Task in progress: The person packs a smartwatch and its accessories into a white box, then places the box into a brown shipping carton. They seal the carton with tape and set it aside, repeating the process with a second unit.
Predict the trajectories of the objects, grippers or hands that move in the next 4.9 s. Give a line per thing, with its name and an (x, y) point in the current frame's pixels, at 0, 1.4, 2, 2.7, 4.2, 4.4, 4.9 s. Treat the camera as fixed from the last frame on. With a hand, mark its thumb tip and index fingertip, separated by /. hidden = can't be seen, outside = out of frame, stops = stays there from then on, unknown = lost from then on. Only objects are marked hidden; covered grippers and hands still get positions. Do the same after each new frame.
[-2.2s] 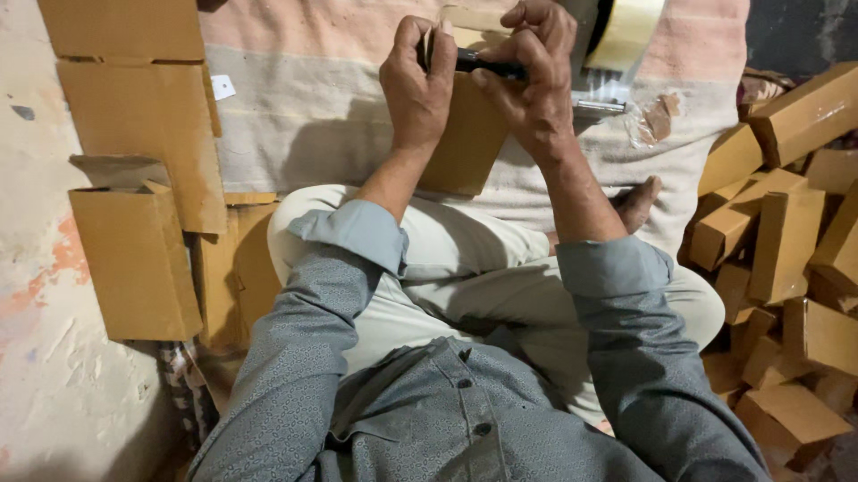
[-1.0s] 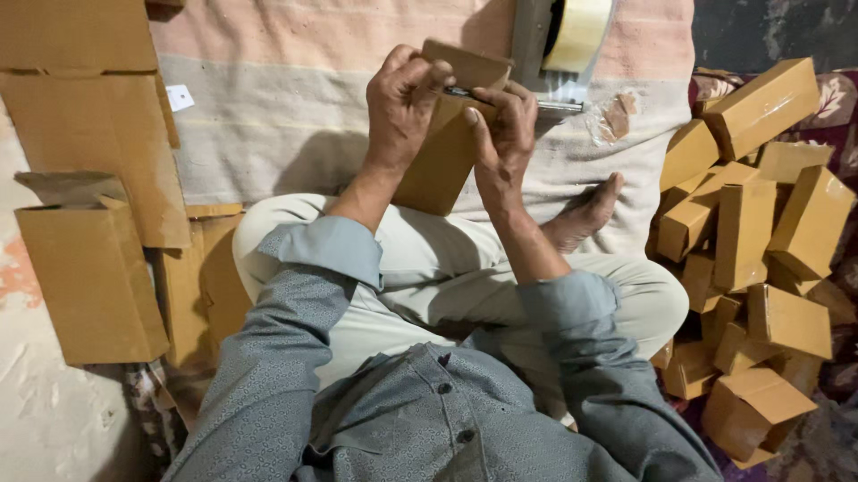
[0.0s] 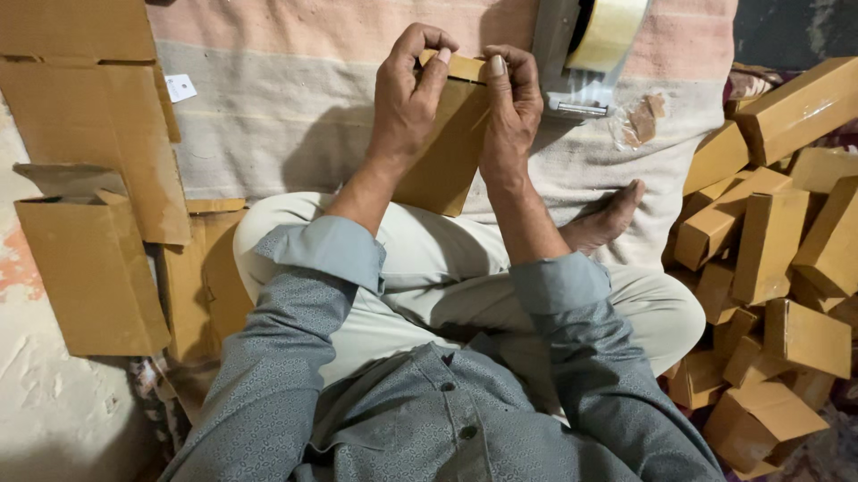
brown shipping carton: (445, 138) (451, 151) (485, 146) (485, 149) (494, 125) (472, 47) (455, 27)
piece of clear tape: hidden hidden hidden (624, 99) (545, 152) (532, 103) (466, 50)
left hand: (441, 56)/(448, 54) (478, 106)/(488, 77) (541, 101)/(572, 54) (523, 95)/(546, 72) (523, 77)/(541, 13) (487, 30)/outside (464, 41)/outside
right hand: (495, 63)/(487, 60) (494, 99)/(501, 91) (617, 67)/(612, 89) (627, 101)/(624, 121) (551, 158)/(543, 175) (550, 118)/(536, 135) (480, 16)/(472, 39)

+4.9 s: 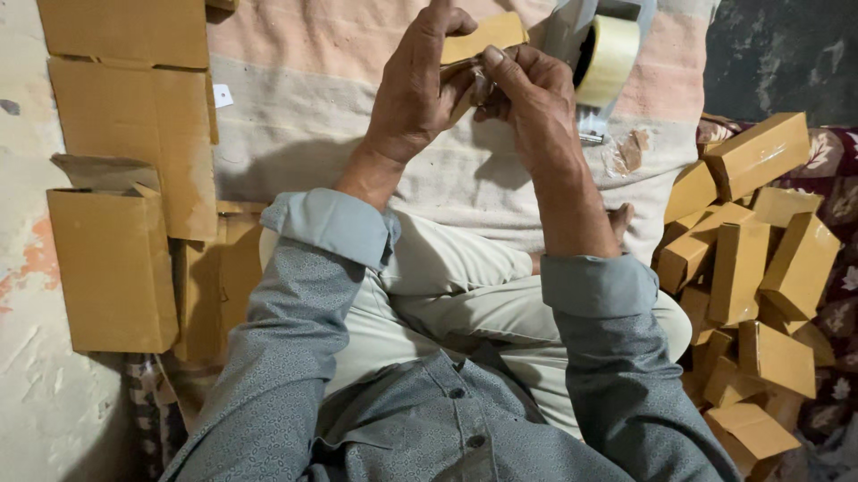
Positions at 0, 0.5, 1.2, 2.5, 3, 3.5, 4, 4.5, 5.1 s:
brown shipping carton: (472, 60) (466, 76) (440, 91) (437, 66) (436, 88) (431, 86) (432, 100) (441, 89) (446, 99)
piece of clear tape: (480, 80) (479, 57) hidden hidden hidden hidden hidden hidden hidden
left hand: (478, 73)/(460, 4) (465, 73)/(453, 22) (451, 56)/(432, 65) (389, 22)/(376, 18) (404, 51)/(384, 53) (425, 52)/(397, 35) (413, 40)/(394, 42) (435, 88)/(422, 41) (448, 98)/(432, 33)
right hand: (495, 52)/(485, 71) (479, 66)/(481, 97) (438, 94)/(451, 104) (497, 81)/(508, 68) (446, 77)/(521, 52) (430, 76)/(460, 44) (438, 64)/(463, 60) (441, 107)/(469, 56) (445, 149)/(465, 65)

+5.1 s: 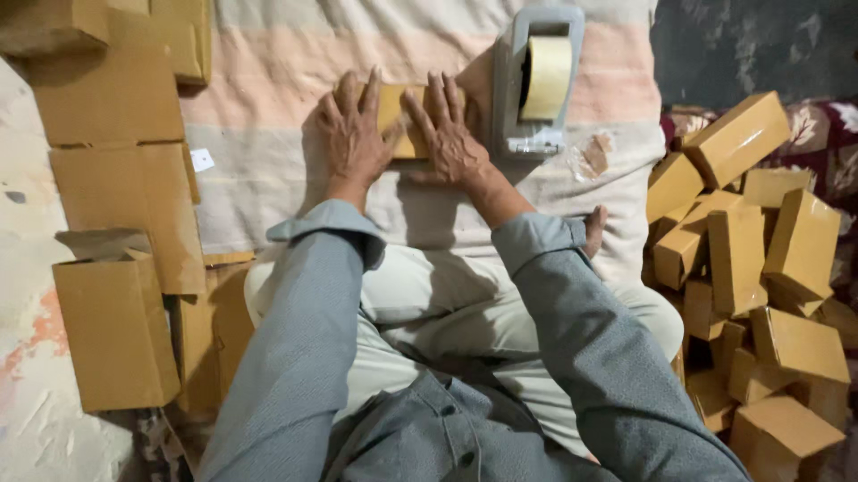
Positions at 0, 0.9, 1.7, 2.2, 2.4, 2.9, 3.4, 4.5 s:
brown shipping carton: (399, 120) (389, 128) (393, 113) (398, 115) (395, 109) (392, 112) (403, 104) (386, 116)
left hand: (402, 120)/(376, 64) (376, 99)/(357, 84) (378, 104)/(346, 79) (374, 103)/(349, 70) (385, 117)/(351, 80) (345, 126)/(315, 99) (371, 80)/(355, 63) (383, 143)/(346, 103)
right hand: (408, 167)/(411, 88) (397, 101)/(412, 69) (415, 89)/(436, 64) (420, 103)/(444, 65) (407, 119)/(437, 79) (399, 123)/(447, 86) (365, 106)/(364, 58) (418, 136)/(440, 91)

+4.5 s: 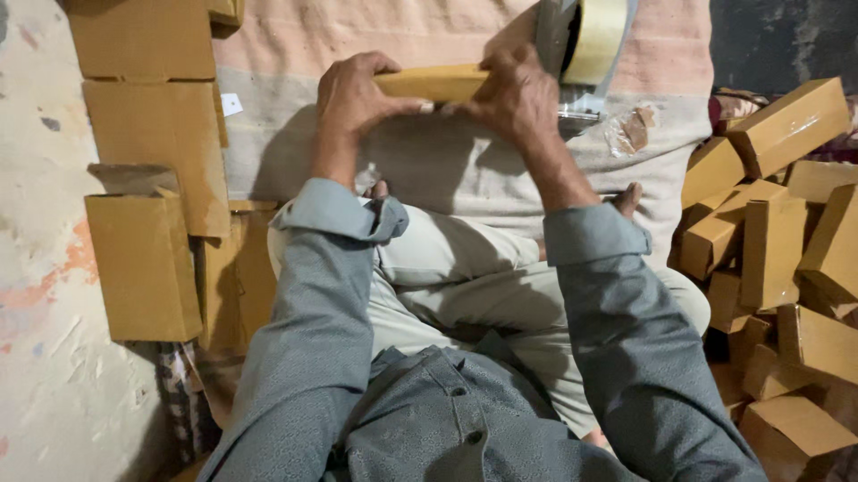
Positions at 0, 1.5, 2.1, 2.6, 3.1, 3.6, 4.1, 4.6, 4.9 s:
brown shipping carton: (433, 84) (439, 77) (440, 82) (446, 68) (443, 77) (442, 79) (444, 77) stops
left hand: (427, 110)/(395, 68) (436, 119)/(400, 30) (388, 70)/(369, 54) (413, 42)/(380, 12) (368, 49)/(369, 38) (435, 58)/(375, 50) (440, 50)/(402, 26) (439, 52)/(399, 32) (445, 56)/(384, 29)
right hand: (463, 107)/(489, 62) (446, 130)/(466, 41) (476, 82)/(512, 57) (467, 82)/(515, 52) (479, 86)/(517, 54) (445, 83)/(506, 53) (470, 54)/(510, 46) (468, 43)/(489, 41) (468, 82)/(510, 51)

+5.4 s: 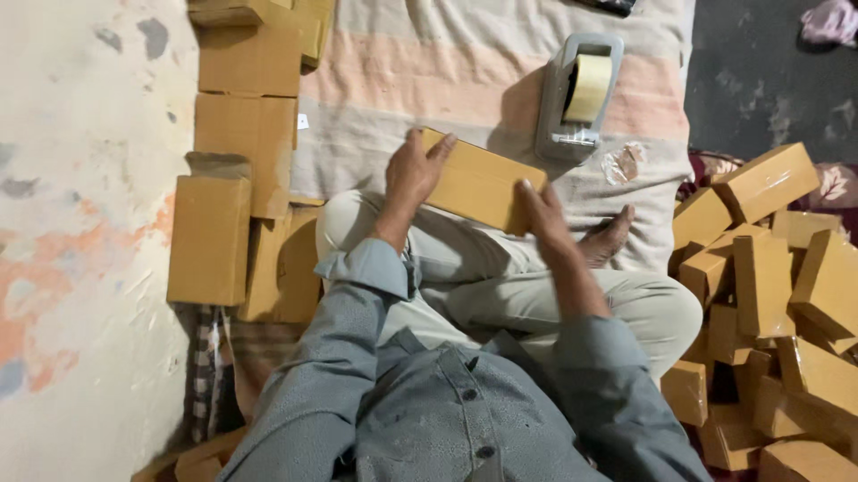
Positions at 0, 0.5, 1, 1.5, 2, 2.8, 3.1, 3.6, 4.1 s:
brown shipping carton: (479, 182) (838, 315) (763, 336) (800, 320) (764, 326) stops
brown shipping carton: (209, 238) (209, 238) (209, 238) (209, 238) (209, 238) (209, 238) (209, 238) (209, 238) (226, 201)
left hand: (450, 132)/(421, 126) (407, 194)/(388, 183) (411, 213)/(390, 210) (416, 221)/(392, 217) (403, 222)/(383, 221) (402, 216)/(386, 212) (406, 217)/(389, 207) (265, 228)/(210, 216) (238, 226)/(205, 200)
right hand: (533, 184)/(532, 179) (833, 360)/(816, 343) (767, 364)/(763, 353) (773, 346)/(758, 340) (702, 281)/(695, 271) (606, 234)/(603, 230) (596, 227)/(594, 226) stops

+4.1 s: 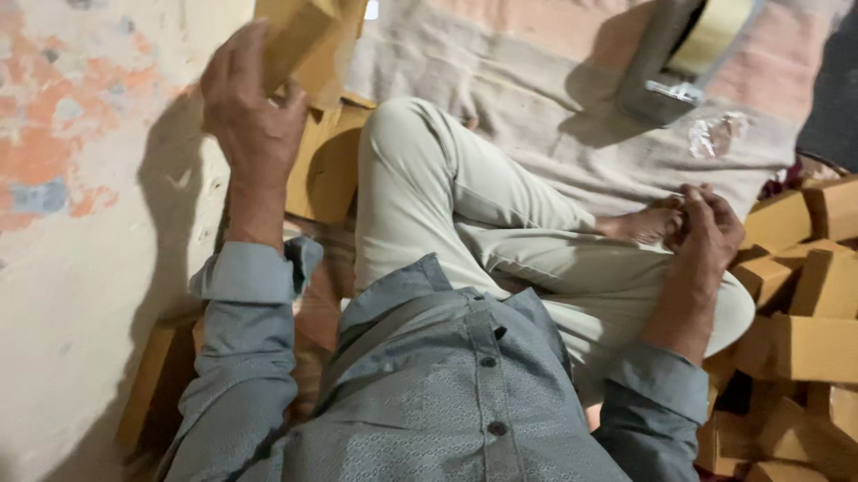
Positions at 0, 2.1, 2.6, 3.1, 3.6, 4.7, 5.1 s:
brown shipping carton: (284, 47) outside stops
black smartwatch box: hidden hidden outside (555, 7) (555, 22) (585, 47) (557, 38)
left hand: (292, 81)/(262, 35) (555, 10)/outside outside (581, 45)/outside (569, 34)/outside (575, 68)/(563, 57) (566, 55)/(547, 49)

